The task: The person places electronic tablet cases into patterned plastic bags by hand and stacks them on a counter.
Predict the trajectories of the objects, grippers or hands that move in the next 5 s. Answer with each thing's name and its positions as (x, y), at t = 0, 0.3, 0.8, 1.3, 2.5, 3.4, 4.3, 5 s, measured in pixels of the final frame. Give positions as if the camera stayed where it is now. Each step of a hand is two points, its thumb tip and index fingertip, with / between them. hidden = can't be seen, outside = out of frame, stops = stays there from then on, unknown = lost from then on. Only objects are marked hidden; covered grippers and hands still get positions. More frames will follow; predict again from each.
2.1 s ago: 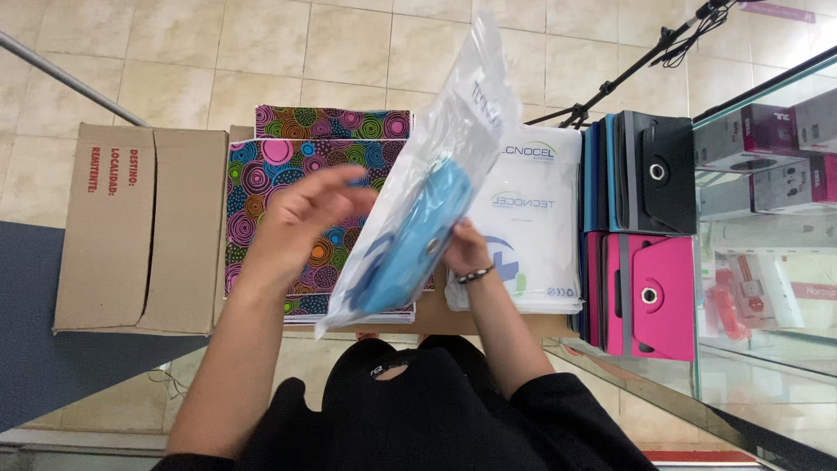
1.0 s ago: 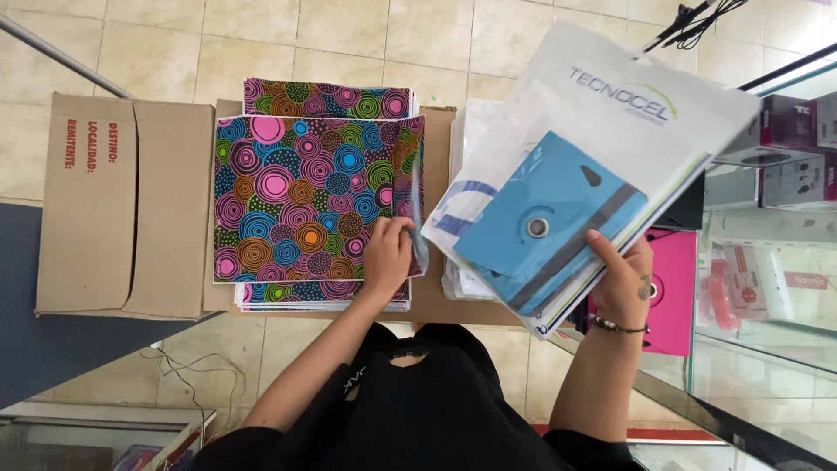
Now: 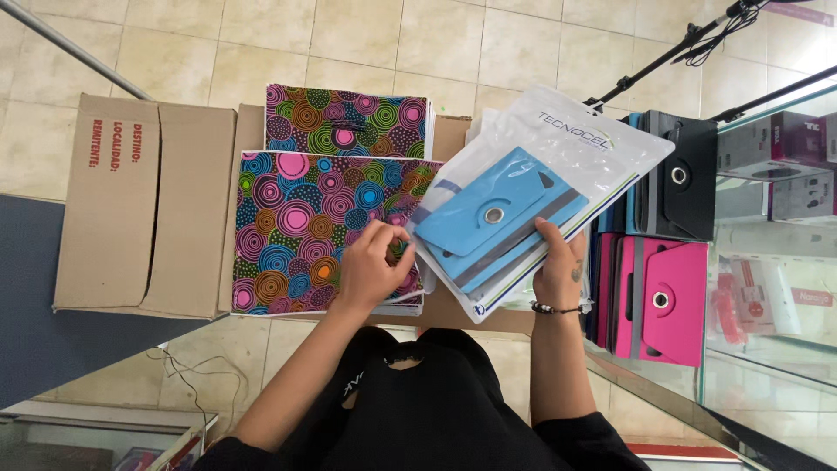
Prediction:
blue tablet case in clear Tecnocel pouch: (521, 207) (531, 202) (504, 199) (481, 189) hidden hidden hidden hidden
colorful patterned plastic bag: (333, 233) (324, 232) (326, 246) (352, 258) (301, 251) (34, 263) (81, 217) (200, 209)
left hand: (410, 244)/(404, 241) (399, 243)/(397, 238) (412, 261)/(415, 257) (415, 214)/(425, 201) (243, 208)/(188, 201) outside (201, 265)/(162, 235) (390, 298)/(394, 291)
right hand: (539, 226)/(554, 219) (556, 227)/(574, 227) (512, 221)/(528, 224) (456, 259)/(467, 254) (524, 212)/(615, 128) (258, 208)/(269, 210) (268, 233)/(279, 223) (448, 287)/(448, 283)

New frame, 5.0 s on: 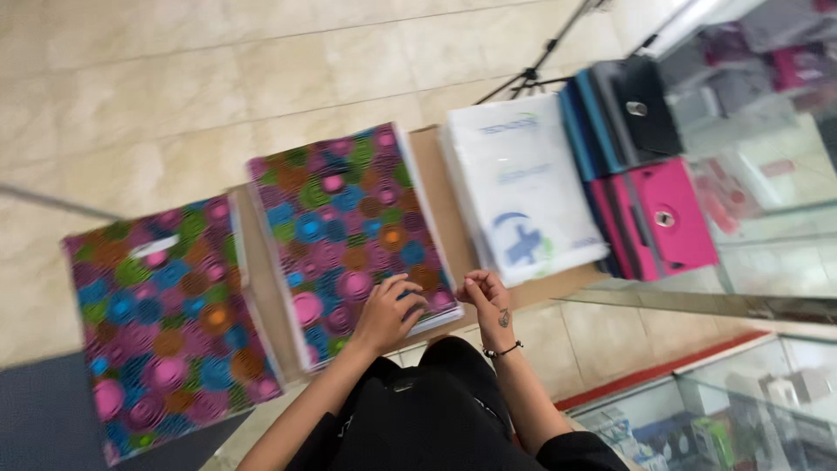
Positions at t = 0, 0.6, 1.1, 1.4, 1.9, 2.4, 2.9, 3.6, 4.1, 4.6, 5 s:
pink tablet case: (664, 218) (651, 227) (671, 228) (704, 235) (618, 219) (563, 218) (550, 229) (520, 256) (462, 249) (410, 210) (401, 237)
clear Tecnocel pouch: (523, 190) (523, 190) (517, 187) (500, 203) (388, 255) (387, 248) (375, 252) (388, 229) (402, 220) (457, 224) (438, 243)
left hand: (420, 313)/(421, 305) (478, 241)/(456, 228) (471, 224)/(457, 215) (437, 214)/(432, 198) (331, 204)/(344, 192) (472, 265)/(454, 247) (460, 266)/(445, 252) (457, 280)/(446, 261) (470, 288)/(479, 263) (517, 335)/(515, 314) (367, 170)/(353, 164)
right hand: (468, 282)/(466, 278) (669, 272)/(671, 286) (687, 279)/(686, 283) (736, 284)/(733, 280) (673, 239)/(665, 226) (620, 228)/(616, 219) (607, 223)/(599, 216) (571, 229)/(560, 227) (510, 272)/(504, 251) (446, 252)/(445, 230) (455, 274)/(448, 246)

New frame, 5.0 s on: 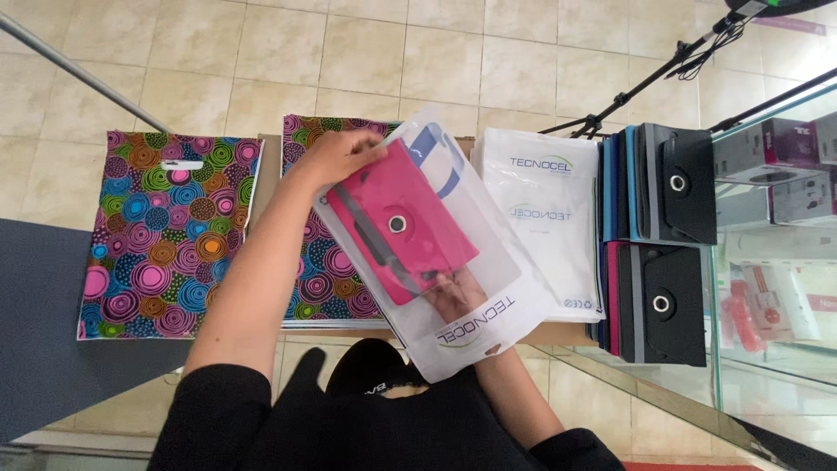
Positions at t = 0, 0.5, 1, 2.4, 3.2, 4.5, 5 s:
pink tablet case: (400, 224) (374, 226) (349, 252) hidden hidden (376, 280) (381, 280)
clear Tecnocel pouch: (434, 242) (408, 211) (366, 240) (365, 262) (356, 269) (375, 269) (372, 271)
left hand: (388, 151)/(380, 143) (344, 210)/(337, 197) (314, 282)/(304, 281) (304, 280)/(303, 275) (313, 276)/(281, 253) (346, 267)/(344, 257) (327, 280)/(342, 233)
right hand: (441, 278)/(445, 250) (557, 239)/(550, 225) (441, 234)/(436, 230) (309, 275)/(323, 264) (334, 267)/(322, 243) (388, 258)/(373, 208) (407, 246)/(397, 211)

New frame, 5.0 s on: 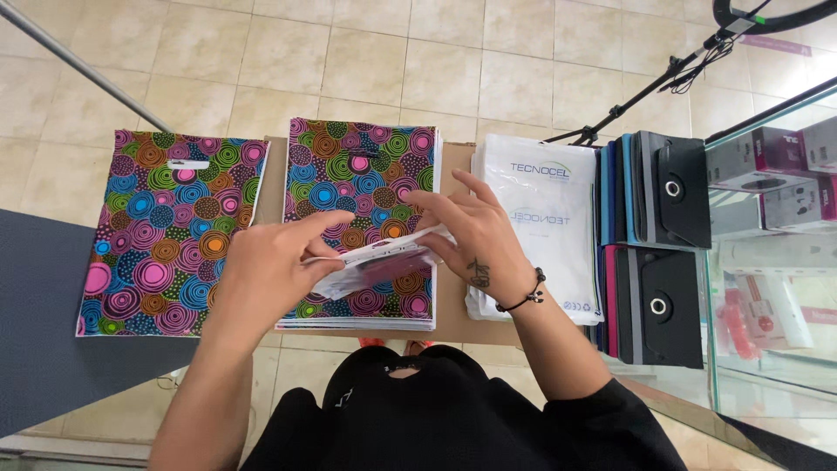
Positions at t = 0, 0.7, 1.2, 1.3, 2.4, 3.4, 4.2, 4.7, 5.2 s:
pink tablet case: (390, 268) hidden hidden hidden (419, 246) (572, 237) (558, 232) (527, 244) (504, 267)
clear Tecnocel pouch: (382, 259) (398, 249) (397, 250) (398, 252) (419, 207) (624, 204) (596, 200) (564, 208) (536, 226)
colorful patterned plastic bag: (360, 213) (360, 213) (360, 213) (360, 213) (360, 213) (357, 216) (330, 227) (321, 225) (312, 226)
left hand: (337, 268)/(353, 222) (423, 241)/(432, 223) (438, 249)/(445, 219) (435, 240)/(446, 215) (333, 217)/(289, 177) (379, 307)/(371, 306) (272, 283)/(270, 270) (403, 265)/(396, 258) (394, 269)/(389, 262)
right hand: (417, 235)/(408, 200) (440, 238)/(447, 186) (445, 237)/(453, 205) (447, 240)/(456, 191) (452, 235)/(456, 226) (608, 261)/(599, 245) (593, 255)/(584, 243) (580, 261)/(571, 255) (548, 266)/(556, 266)

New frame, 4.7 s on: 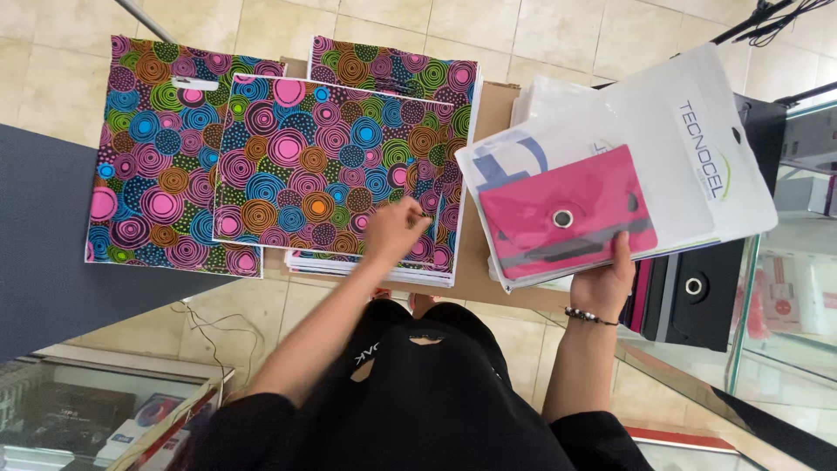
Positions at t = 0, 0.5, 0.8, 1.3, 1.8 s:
pink tablet case: (565, 213) (536, 236) (512, 207) (495, 195) (486, 203)
clear Tecnocel pouch: (615, 177) (580, 195) (557, 177) (545, 170) (529, 174)
colorful patterned plastic bag: (340, 170) (331, 169) (335, 177) (343, 194) (371, 204)
left hand: (426, 222)/(419, 214) (416, 225)/(412, 218) (418, 231)/(412, 226) (426, 235)/(425, 223) (471, 223)/(471, 213)
right hand: (623, 238)/(612, 229) (586, 240)/(595, 240) (559, 205)/(560, 207) (533, 207)/(538, 204) (484, 239)/(493, 227)

